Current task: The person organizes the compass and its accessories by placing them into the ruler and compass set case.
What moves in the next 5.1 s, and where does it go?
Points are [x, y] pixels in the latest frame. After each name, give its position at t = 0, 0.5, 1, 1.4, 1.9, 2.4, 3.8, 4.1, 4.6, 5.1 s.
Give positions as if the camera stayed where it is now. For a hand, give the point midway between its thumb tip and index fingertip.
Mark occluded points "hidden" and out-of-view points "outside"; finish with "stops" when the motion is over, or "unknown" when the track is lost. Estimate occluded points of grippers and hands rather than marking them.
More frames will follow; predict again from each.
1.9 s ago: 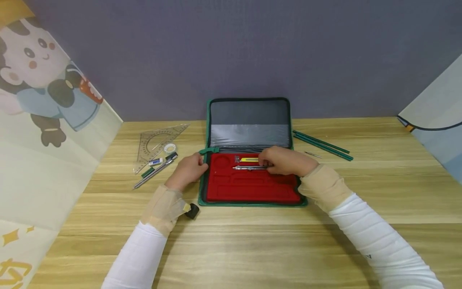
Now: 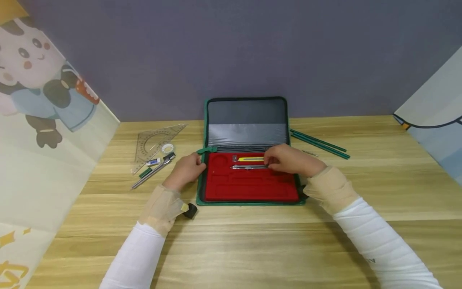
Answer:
right hand: [271, 166] [291, 157] [306, 154] [319, 151] [324, 151] [331, 149] [332, 150] [334, 150] [334, 151] [333, 155]

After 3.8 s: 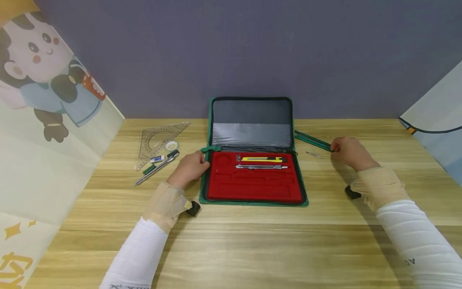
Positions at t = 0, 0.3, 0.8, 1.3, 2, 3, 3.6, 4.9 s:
green pencil: hidden hidden hidden [325, 150] [328, 150] [285, 166] [268, 178] [253, 191]
right hand: [336, 152] [338, 152] [339, 153] [337, 157] [340, 157] [305, 174] [287, 183] [270, 194]

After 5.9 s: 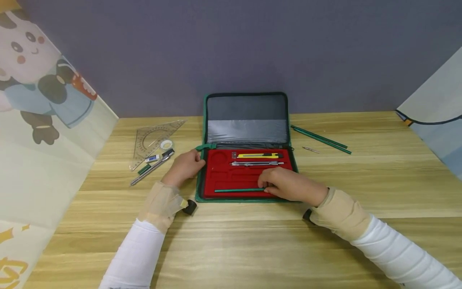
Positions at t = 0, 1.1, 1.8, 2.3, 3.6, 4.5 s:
right hand: [265, 192] [272, 184] [324, 151] [341, 147] [342, 151] [340, 156]

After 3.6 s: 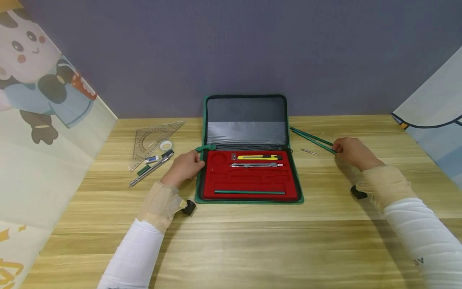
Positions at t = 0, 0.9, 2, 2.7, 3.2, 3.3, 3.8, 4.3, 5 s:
green pencil: [320, 144] [318, 150] [294, 156] [266, 175] [256, 185] [255, 185] [249, 188] stops
right hand: [340, 153] [338, 158] [319, 162] [291, 178] [281, 187] [279, 188] [273, 191] stops

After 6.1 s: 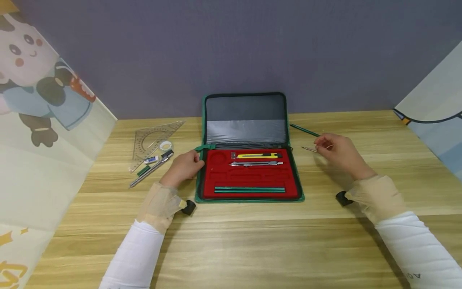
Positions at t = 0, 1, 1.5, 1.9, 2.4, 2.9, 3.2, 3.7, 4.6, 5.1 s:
green pencil: [317, 135] [318, 136] [321, 141] [321, 143] [319, 138] [306, 139] [294, 144] [275, 154] [254, 175] [251, 184]
right hand: [319, 145] [338, 145] [337, 152] [336, 156] [333, 152] [324, 154] [314, 158] [299, 167] [280, 180] [276, 185]

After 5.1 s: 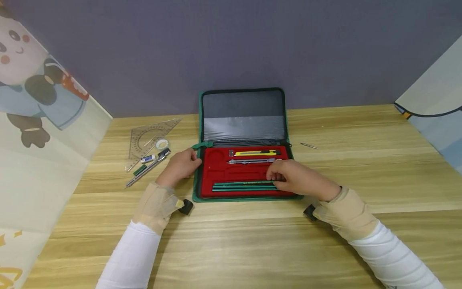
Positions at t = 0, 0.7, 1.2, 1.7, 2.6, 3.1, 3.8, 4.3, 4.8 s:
small metal compass attachment: [308, 145] [308, 145] [308, 145] [308, 145] [308, 145] [307, 145] [306, 146] [305, 150] [299, 152]

